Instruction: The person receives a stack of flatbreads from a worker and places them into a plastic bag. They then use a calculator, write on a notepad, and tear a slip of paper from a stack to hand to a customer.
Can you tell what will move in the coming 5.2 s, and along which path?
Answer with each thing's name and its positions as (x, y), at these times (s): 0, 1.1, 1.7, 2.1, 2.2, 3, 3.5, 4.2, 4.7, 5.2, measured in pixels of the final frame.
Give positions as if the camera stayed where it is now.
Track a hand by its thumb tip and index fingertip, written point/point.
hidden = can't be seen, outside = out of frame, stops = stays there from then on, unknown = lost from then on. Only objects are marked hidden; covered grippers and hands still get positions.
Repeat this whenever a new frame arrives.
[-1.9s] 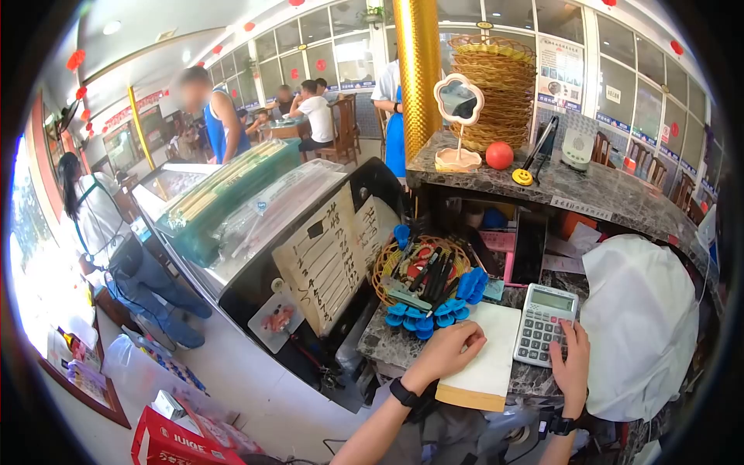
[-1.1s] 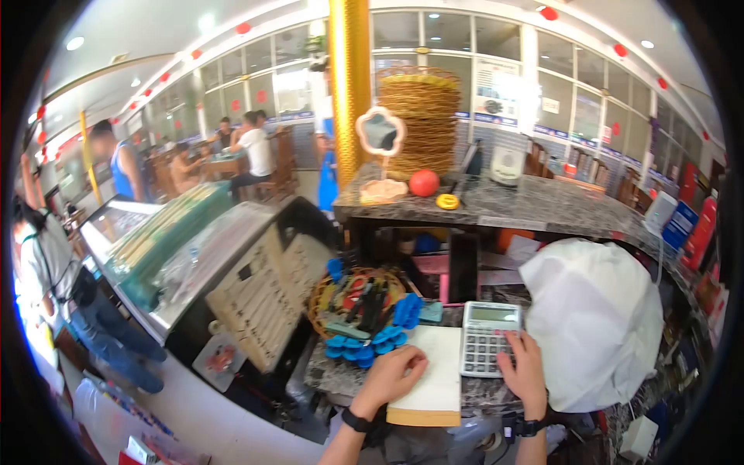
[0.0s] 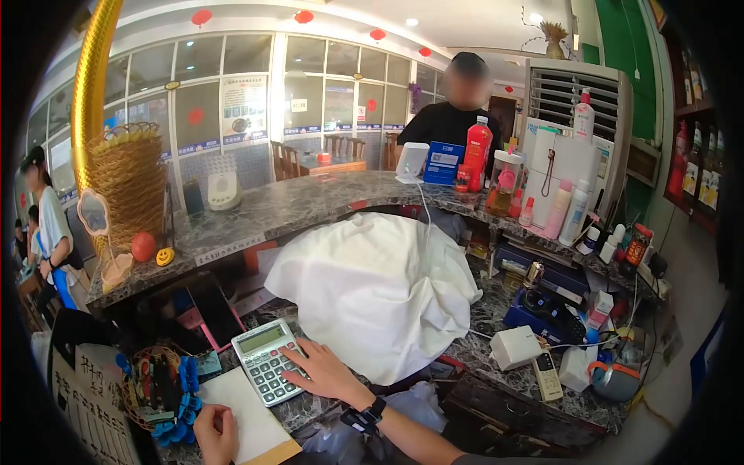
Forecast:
right hand: (286, 374)/(283, 348) (284, 373)/(282, 339) (285, 372)/(284, 334) (286, 373)/(281, 342) (286, 373)/(281, 345) (285, 373)/(283, 346) (286, 374)/(282, 342) (300, 364)/(289, 344) (287, 375)/(284, 344) (286, 373)/(293, 331)

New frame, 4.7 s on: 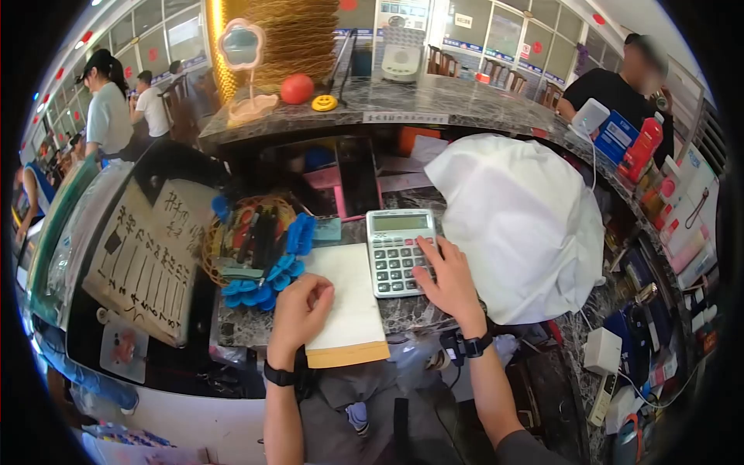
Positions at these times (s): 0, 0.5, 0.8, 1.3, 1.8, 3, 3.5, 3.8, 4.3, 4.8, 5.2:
right hand: (413, 272)/(424, 238) (414, 270)/(440, 228) (421, 262)/(440, 228) (424, 262)/(427, 235) (418, 268)/(421, 242) (415, 269)/(424, 251) (433, 267)/(439, 232) (430, 267)/(433, 237) (425, 266)/(425, 245) (439, 256)/(435, 238) (436, 258)/(432, 240)

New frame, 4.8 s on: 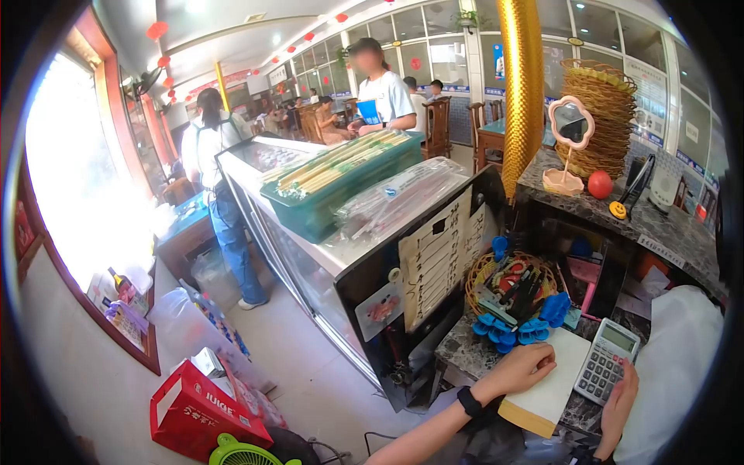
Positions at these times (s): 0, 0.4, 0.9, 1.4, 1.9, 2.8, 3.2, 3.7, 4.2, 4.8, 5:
right hand: (623, 379)/(627, 363) (620, 380)/(625, 364) (621, 386)/(633, 362) (612, 403)/(628, 371) (618, 397)/(629, 372) (615, 395)/(627, 377) (615, 391)/(625, 373) (609, 392)/(624, 372) stops

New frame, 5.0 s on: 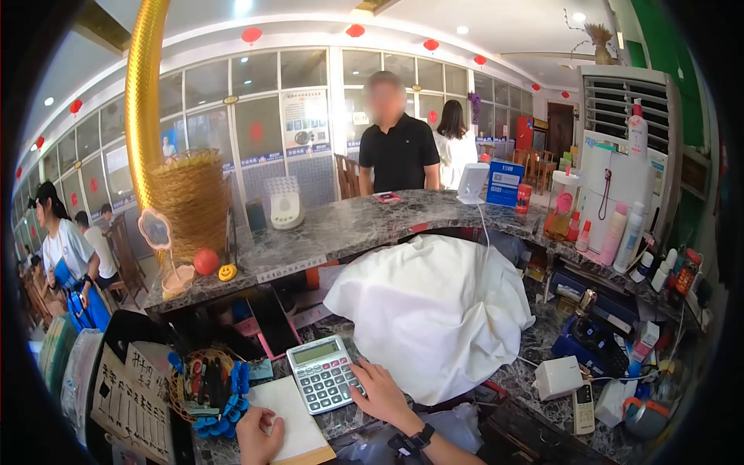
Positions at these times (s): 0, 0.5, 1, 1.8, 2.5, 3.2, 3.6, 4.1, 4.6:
light blue pad of paper slips: (260, 370) (260, 370) (260, 370) (257, 371) (255, 372) (254, 366) (270, 390) outside outside
left hand: (277, 419)/(271, 416) (278, 421)/(272, 417) (282, 423)/(270, 417) (282, 423)/(270, 416) (282, 423)/(271, 413) (281, 422)/(269, 412) (283, 429)/(271, 418) outside (273, 459)/(305, 444)
right hand: (351, 388)/(353, 364) (351, 388)/(353, 365) (391, 294)/(398, 268) (396, 298)/(416, 262) (271, 378)/(269, 377) (267, 366)/(270, 363) (291, 390)/(304, 391) outside outside

